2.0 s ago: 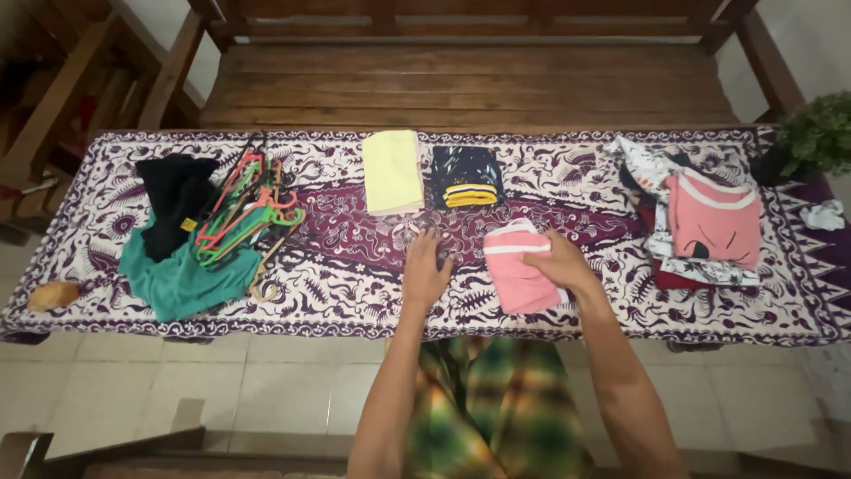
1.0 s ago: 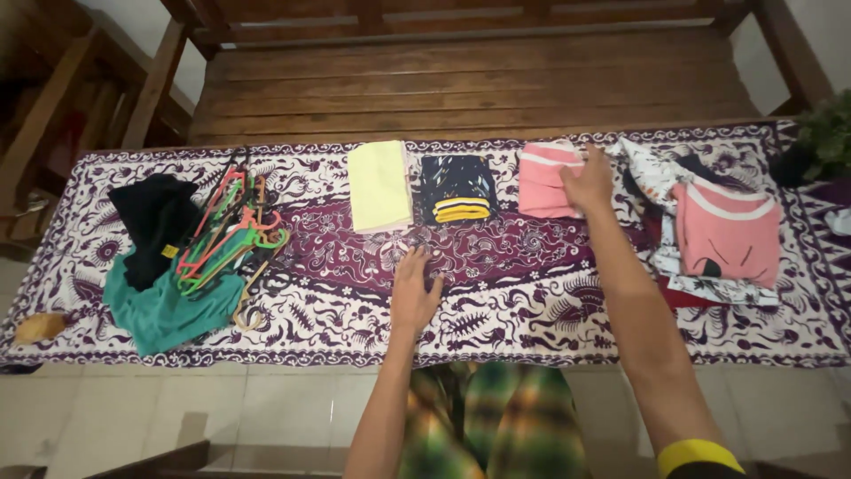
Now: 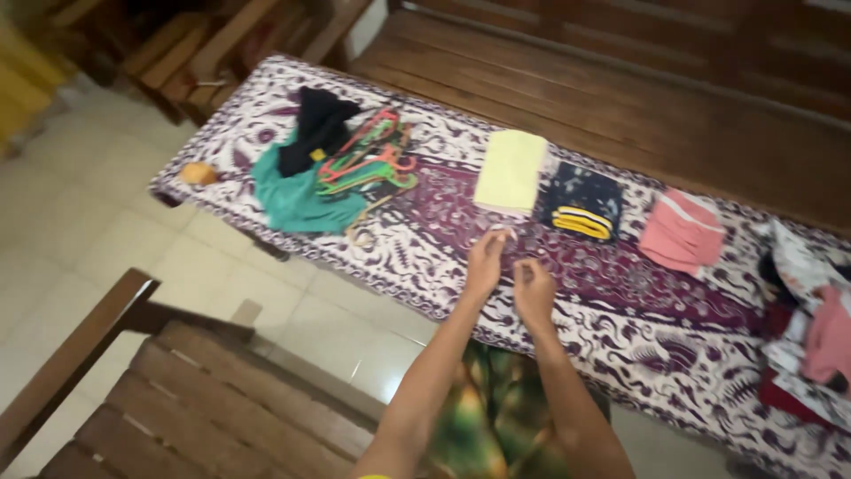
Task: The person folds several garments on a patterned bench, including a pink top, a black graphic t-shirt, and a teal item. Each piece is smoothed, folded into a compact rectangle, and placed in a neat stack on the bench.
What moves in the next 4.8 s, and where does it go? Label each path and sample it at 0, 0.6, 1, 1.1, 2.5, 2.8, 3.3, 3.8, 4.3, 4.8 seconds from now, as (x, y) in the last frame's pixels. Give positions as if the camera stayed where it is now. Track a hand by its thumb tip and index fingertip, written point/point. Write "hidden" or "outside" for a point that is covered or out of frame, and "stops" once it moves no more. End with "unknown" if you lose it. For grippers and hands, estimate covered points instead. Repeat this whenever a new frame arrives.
black graphic t-shirt: (318, 128) (318, 128) (318, 128) (321, 117) (499, 252) (533, 277) (549, 306) (548, 300) (560, 299) (582, 299)
left hand: (503, 238)/(509, 234) (378, 180)/(376, 183) (335, 135)/(299, 100) (337, 134)/(292, 100) (455, 206)/(478, 200) (495, 229)/(522, 234) (532, 307)/(515, 275) (511, 283)/(505, 271) (505, 271)/(499, 268) (510, 260)/(499, 252)
right hand: (515, 262)/(517, 263) (503, 266)/(506, 268) (500, 270)/(505, 270) (500, 268)/(504, 269) (551, 260)/(540, 255) (580, 294)/(578, 273) (589, 320)/(613, 305) (609, 320)/(614, 312) (645, 318)/(637, 328) (689, 322)/(678, 326)

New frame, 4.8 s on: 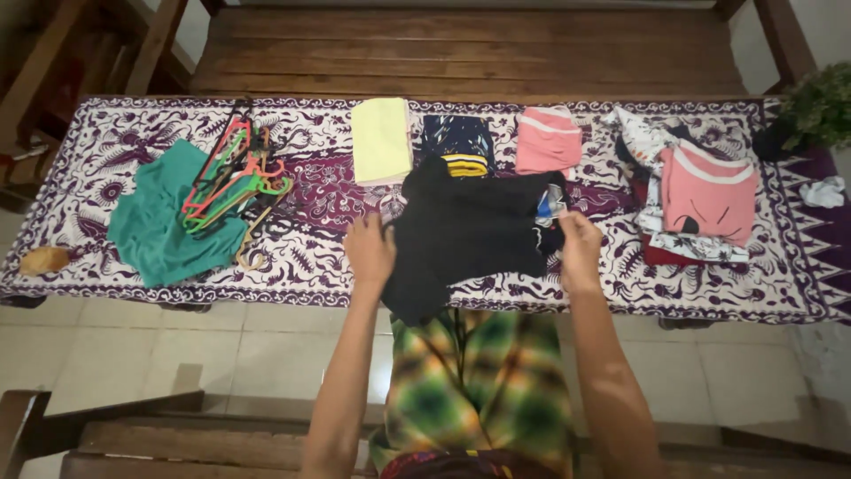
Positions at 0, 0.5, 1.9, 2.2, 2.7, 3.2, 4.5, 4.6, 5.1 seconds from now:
black graphic t-shirt: (463, 233) (451, 237) (495, 251) (504, 244) (503, 222) (460, 250) (478, 250) (476, 233) (473, 210)
left hand: (392, 223)/(381, 220) (496, 269)/(483, 275) (484, 317)/(464, 298) (543, 369)/(533, 356) (481, 235)/(476, 211) (433, 220)/(437, 204) (394, 254)/(407, 242) (401, 233)/(402, 209) (447, 248)/(441, 212)
right hand: (560, 217)/(554, 224) (519, 243)/(517, 241) (502, 207)/(490, 200) (523, 189)/(510, 180) (526, 207)/(516, 200) (481, 248)/(471, 244) (561, 211)/(560, 201) (558, 208)/(559, 198) (473, 261)/(480, 244)

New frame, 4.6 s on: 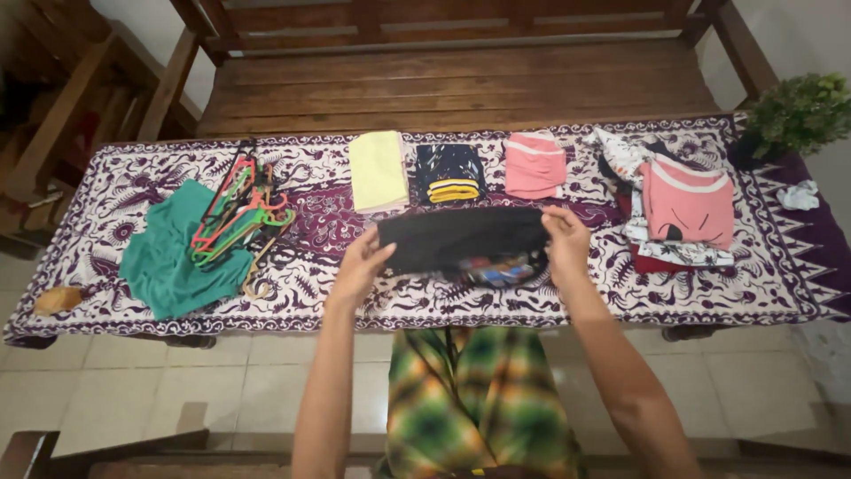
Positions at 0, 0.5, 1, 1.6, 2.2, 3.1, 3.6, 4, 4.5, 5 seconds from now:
black graphic t-shirt: (465, 245) (461, 223) (475, 225) (459, 246) (446, 232) (461, 238) (459, 237) (464, 240) stops
left hand: (394, 248)/(394, 226) (439, 260)/(430, 227) (439, 249)/(418, 220) (388, 223)/(407, 231) (411, 249)/(403, 249) (434, 264)/(432, 265) (436, 261)/(435, 275) (433, 268)/(436, 269) (403, 257)/(408, 268) (401, 245)/(399, 237)
right hand: (542, 217)/(541, 208) (464, 272)/(469, 255) (459, 246)/(457, 231) (515, 202)/(506, 187) (499, 233)/(515, 206) (518, 219)/(517, 221) (503, 292)/(507, 286) (499, 266)/(498, 267) (506, 262)/(499, 262) (539, 246)/(542, 243)

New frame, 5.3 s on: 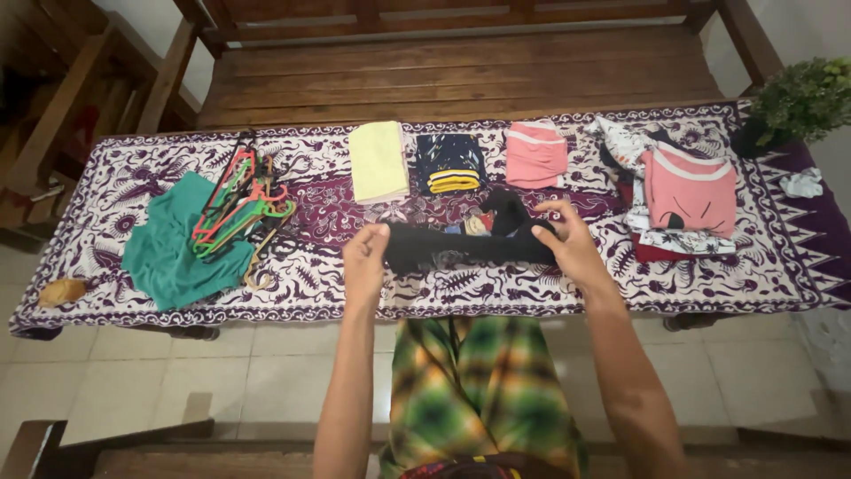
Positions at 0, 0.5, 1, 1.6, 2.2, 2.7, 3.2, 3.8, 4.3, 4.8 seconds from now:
left hand: (387, 230)/(396, 233) (388, 257)/(395, 264) (382, 171)/(386, 172) (419, 242)/(400, 236) (383, 245)/(372, 234) (394, 248)/(386, 233) stops
right hand: (534, 233)/(536, 216) (529, 271)/(520, 260) (556, 175)/(558, 165) (525, 220)/(540, 217) (533, 240)/(545, 229) (564, 238)/(568, 232) (559, 266)/(562, 261) (560, 270)/(568, 279) (533, 285)/(538, 268) (521, 265)/(518, 254)

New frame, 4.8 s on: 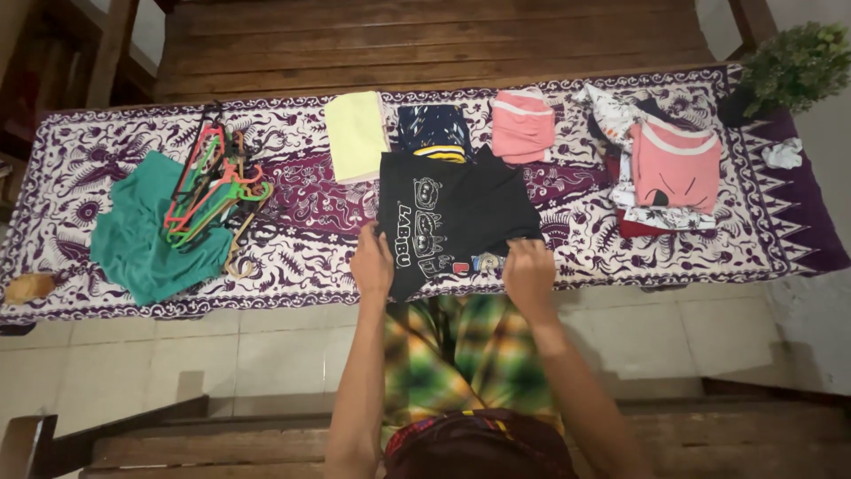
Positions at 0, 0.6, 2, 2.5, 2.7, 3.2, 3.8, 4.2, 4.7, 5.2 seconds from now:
black graphic t-shirt: (456, 218) (457, 216) (463, 224) (460, 230) (459, 232) (458, 237) (461, 242) (466, 243) (479, 242) (475, 187)
left hand: (381, 234)/(373, 225) (419, 260)/(402, 244) (420, 263)/(403, 246) (399, 283)/(386, 265) (413, 304)/(392, 278) (382, 300)/(372, 286) (410, 273)/(396, 259) (487, 196)/(504, 165) (469, 186)/(468, 161) (403, 133)/(380, 111)
right hand: (513, 251)/(509, 240) (504, 251)/(520, 243) (527, 306)/(529, 303) (540, 296)/(539, 288) (526, 300)/(533, 292) (563, 303)/(565, 295) (554, 288)/(566, 284) (534, 258)/(550, 245) (545, 247)/(557, 240) (569, 144)/(584, 119)

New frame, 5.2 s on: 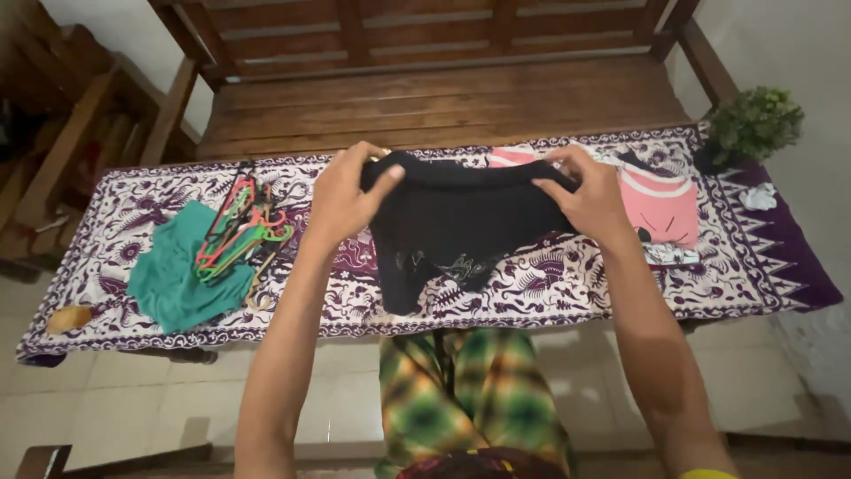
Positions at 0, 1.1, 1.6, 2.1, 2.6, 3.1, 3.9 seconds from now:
black graphic t-shirt: (460, 217) (447, 236) (443, 250) (480, 253) (471, 244) (488, 247) (455, 239)
left hand: (399, 170)/(381, 154) (361, 224)/(346, 198) (373, 235)/(353, 214) (440, 261)/(432, 253) (415, 276)/(409, 264) (441, 289)/(455, 259) (387, 223)/(384, 203)
right hand: (540, 182)/(551, 162) (530, 193)/(537, 179) (507, 207)/(505, 196) (508, 193)/(520, 184) (533, 184)/(546, 178) (524, 202)/(536, 195) (556, 176)/(562, 171)

